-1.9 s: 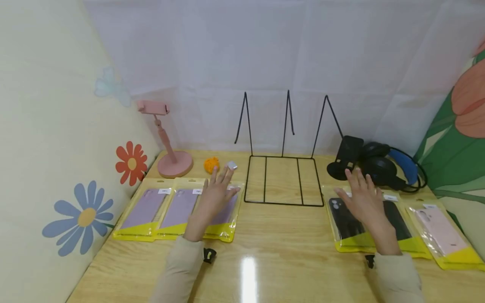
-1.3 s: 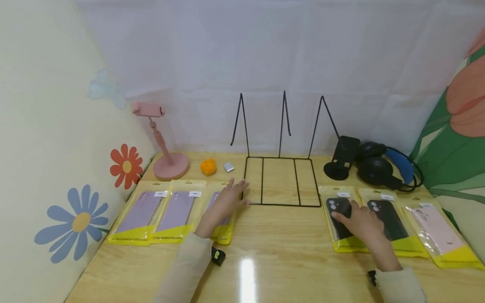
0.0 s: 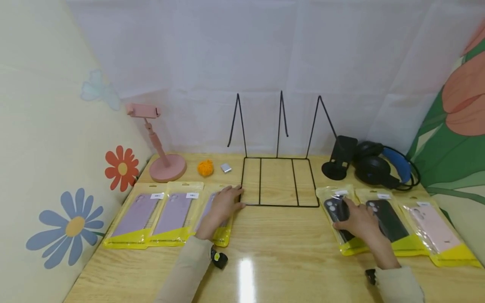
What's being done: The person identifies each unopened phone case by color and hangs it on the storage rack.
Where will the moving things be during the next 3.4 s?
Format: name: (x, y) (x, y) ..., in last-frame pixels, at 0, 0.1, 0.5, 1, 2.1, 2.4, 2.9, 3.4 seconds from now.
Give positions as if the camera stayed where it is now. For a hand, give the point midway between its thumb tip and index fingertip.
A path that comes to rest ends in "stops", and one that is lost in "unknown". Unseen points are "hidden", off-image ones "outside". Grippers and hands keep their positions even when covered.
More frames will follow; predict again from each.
black phone case in yellow packaging: (341, 220) (341, 220) (339, 208) (306, 196) (288, 175) (286, 163) (282, 139) (281, 128)
right hand: (322, 211) (322, 209) (322, 195) (300, 189) (283, 168) (279, 158) (273, 136) (272, 127)

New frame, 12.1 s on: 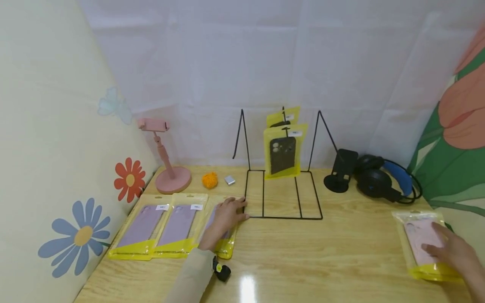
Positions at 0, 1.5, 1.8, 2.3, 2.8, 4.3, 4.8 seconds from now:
pink phone case in yellow packaging: (427, 244) (352, 205) (350, 203) (348, 198) (336, 176) (322, 148) (322, 148)
right hand: (407, 229) (350, 203) (348, 200) (344, 193) (333, 174) (333, 166) (312, 195)

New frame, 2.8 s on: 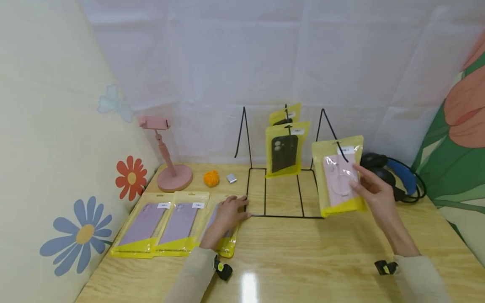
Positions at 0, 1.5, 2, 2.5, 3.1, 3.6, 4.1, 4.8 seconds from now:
pink phone case in yellow packaging: (339, 176) (325, 147) stops
left hand: (234, 206) (234, 206) (234, 206) (234, 206) (234, 206) (234, 205) (214, 202) (135, 220)
right hand: (336, 173) (336, 165) (315, 194) (302, 203) (303, 207) stops

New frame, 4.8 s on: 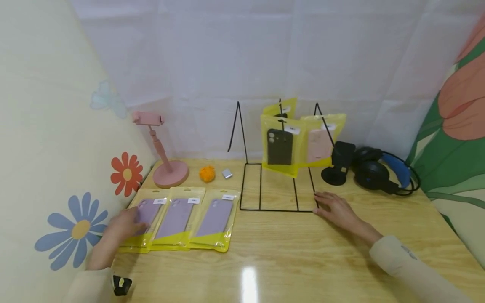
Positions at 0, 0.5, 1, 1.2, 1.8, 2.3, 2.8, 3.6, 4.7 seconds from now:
purple phone case in yellow packaging: (141, 220) (141, 220) (140, 216) (137, 211) (149, 187) (190, 192) (222, 193) (231, 178) (239, 143)
left hand: (131, 216) (129, 217) (122, 206) (118, 199) (128, 179) (167, 188) (196, 189) (208, 174) (216, 143)

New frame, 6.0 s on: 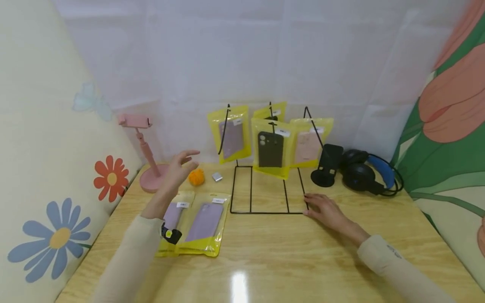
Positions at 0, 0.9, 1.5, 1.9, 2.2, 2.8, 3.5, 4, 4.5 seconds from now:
purple phone case in yellow packaging: (169, 222) (166, 224) (164, 223) (154, 210) (159, 195) (202, 202) (215, 193) (219, 186) (222, 163)
left hand: (184, 158) (156, 214) (154, 208) (137, 190) (137, 181) (173, 192) (187, 181) (191, 171) (197, 154)

